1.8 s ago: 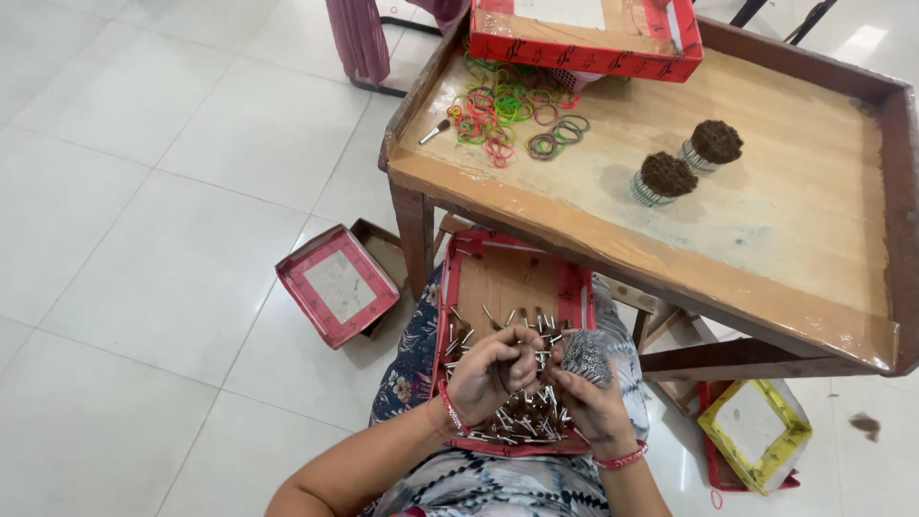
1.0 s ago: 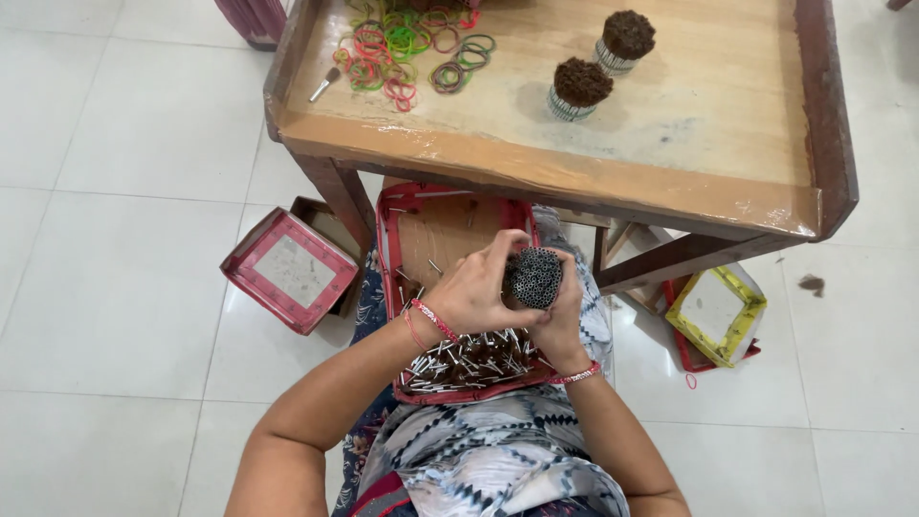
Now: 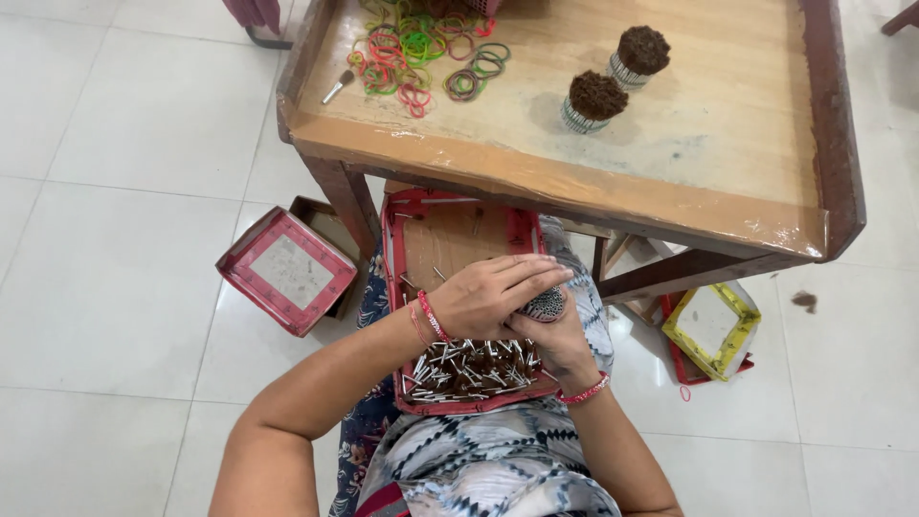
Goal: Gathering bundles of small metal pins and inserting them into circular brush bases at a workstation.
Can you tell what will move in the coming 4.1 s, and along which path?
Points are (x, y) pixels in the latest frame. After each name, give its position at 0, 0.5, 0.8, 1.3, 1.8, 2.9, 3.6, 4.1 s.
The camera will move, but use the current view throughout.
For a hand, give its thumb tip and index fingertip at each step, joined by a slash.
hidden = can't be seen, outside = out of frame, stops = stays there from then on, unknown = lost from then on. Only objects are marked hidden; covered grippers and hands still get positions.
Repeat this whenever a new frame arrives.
round bundle of brown brush heads with metal ferrules: (543, 302) (569, 278) (583, 209) (550, 110) hidden (549, 112) (564, 128) (564, 128)
left hand: (531, 335)/(571, 268) (550, 310)/(590, 266) (566, 253)/(607, 188) (544, 148)/(541, 85) (606, 104)/(606, 80) (546, 147)/(543, 72) (606, 78)/(605, 36) (618, 76)/(620, 13)
right hand: (511, 318)/(521, 282) (537, 291)/(547, 257) (558, 220)/(561, 181) (556, 140)/(576, 115) (659, 93)/(643, 108) (564, 150)/(574, 111) (607, 145)/(610, 113) (622, 141)/(621, 113)

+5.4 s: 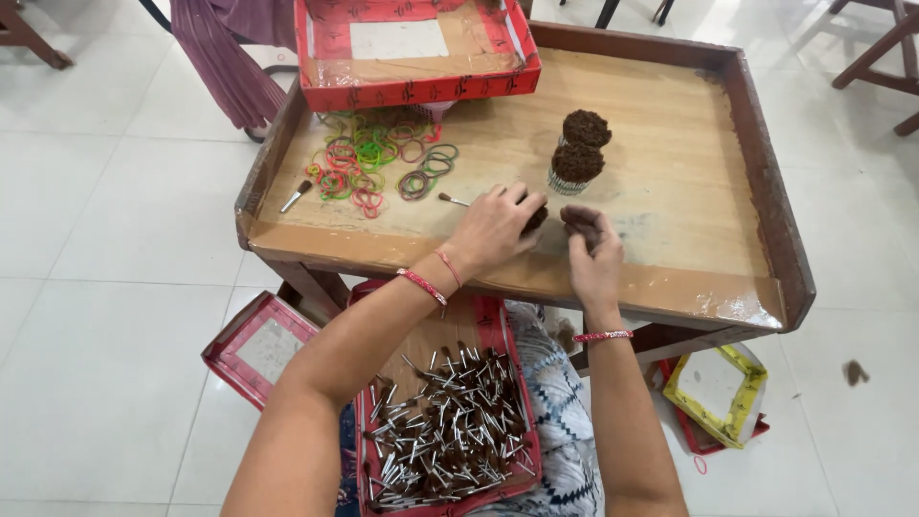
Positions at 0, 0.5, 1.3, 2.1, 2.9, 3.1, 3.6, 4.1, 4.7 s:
round bundle of brown brush heads with metal ferrules: (530, 218) (527, 216) (523, 213) (537, 226) (531, 213) (539, 196) (544, 203) (543, 208) (552, 191)
left hand: (539, 240)/(537, 193) (547, 223)/(551, 171) (556, 225)/(562, 157) (558, 233)/(552, 201) (539, 224)/(545, 194) (545, 221)/(556, 181) (544, 227)/(559, 175) (450, 216)/(457, 204) (535, 249)/(539, 214)
right hand: (575, 232)/(572, 209) (571, 234)/(566, 210) (574, 235)/(566, 211) (560, 238)/(556, 209) (581, 241)/(579, 217) (585, 242)/(582, 219) (585, 243)/(584, 220) (593, 249)/(601, 232) (524, 360)/(506, 360)

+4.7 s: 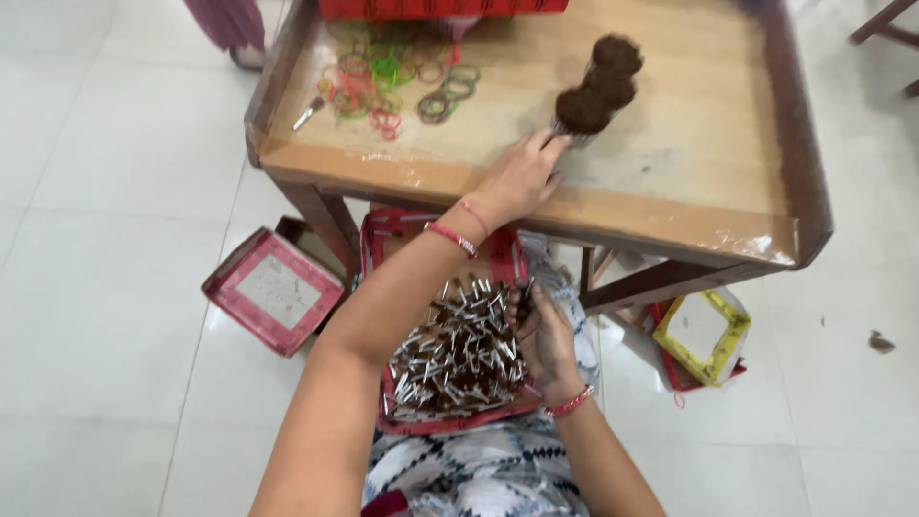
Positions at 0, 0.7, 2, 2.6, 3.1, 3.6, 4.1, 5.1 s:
round bundle of brown brush heads with metal ferrules: (580, 115) (558, 134) stops
small bunch of metal-ferruled brush heads: (526, 297) (512, 351) (504, 348) (486, 327) (488, 327) (480, 324) (481, 327) (487, 327)
left hand: (557, 176)/(564, 140) (506, 281)/(497, 269) (472, 312)/(488, 298) (476, 338)/(478, 318) (447, 320)/(449, 309) (466, 332)/(476, 309) (468, 301)/(472, 290) (464, 328)/(461, 317)
right hand: (538, 286)/(521, 286) (520, 349)/(507, 348) (510, 350)/(496, 348) (494, 325)/(482, 317) (488, 325)/(481, 321) (481, 328)/(469, 326) (489, 322)/(475, 325) (502, 315)/(479, 310)

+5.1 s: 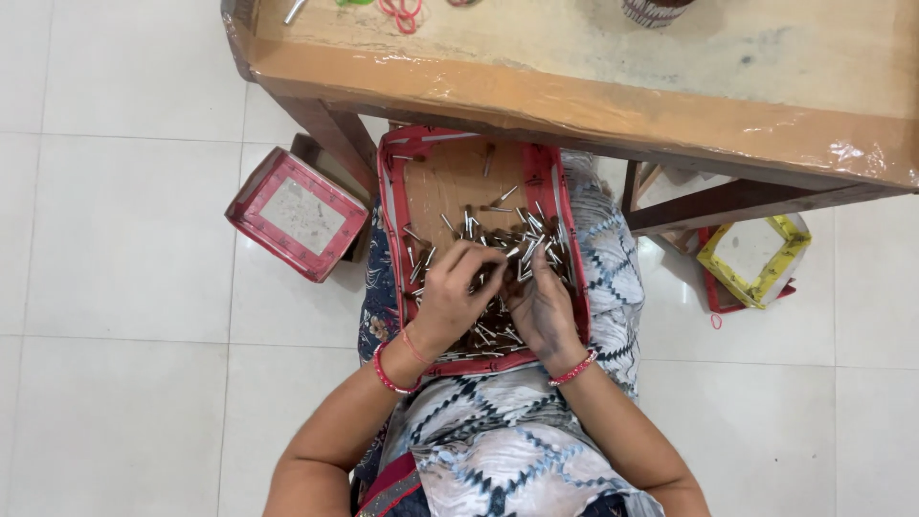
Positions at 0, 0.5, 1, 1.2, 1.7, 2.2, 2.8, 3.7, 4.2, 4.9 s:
small bunch of metal-ferruled brush heads: (527, 264) (511, 276) (532, 279) (547, 280) (548, 274) (538, 289) (532, 265) (526, 276) (527, 270) (547, 271)
left hand: (502, 269)/(500, 258) (499, 270)/(503, 247) (486, 216)/(490, 198) (492, 214)/(492, 193) (526, 262)/(528, 248) (503, 250)/(506, 238) (502, 263)/(502, 246) (512, 273)/(518, 256) (516, 307)/(531, 244) (483, 188)/(484, 168)
right hand: (544, 251)/(518, 245) (515, 271)/(502, 266) (530, 271)/(516, 279) (542, 279)/(532, 274) (555, 268)/(543, 276) (545, 286)/(534, 281) (538, 260)/(520, 263) (533, 268)/(516, 268) (520, 277)/(509, 271) (544, 267)/(528, 267)

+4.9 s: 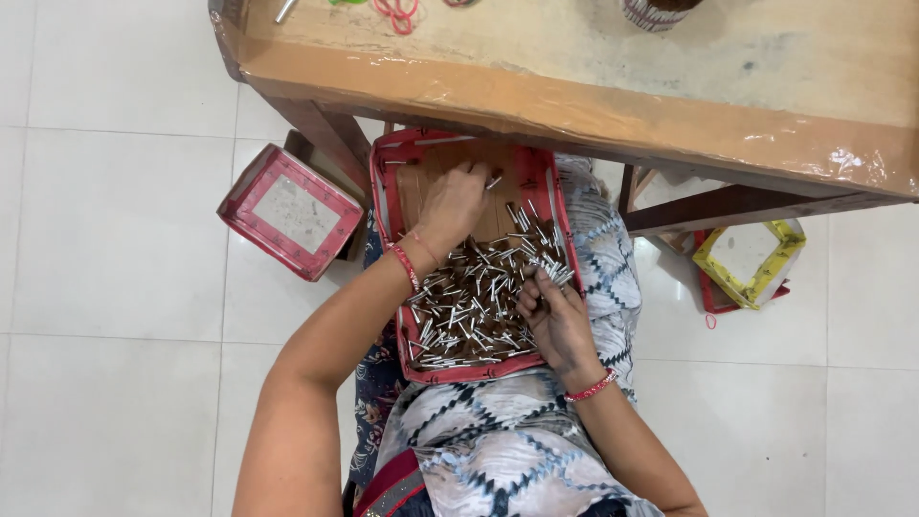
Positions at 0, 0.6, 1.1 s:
left hand: (482, 193)/(484, 173) (525, 239)/(551, 226) (523, 269)/(537, 252)

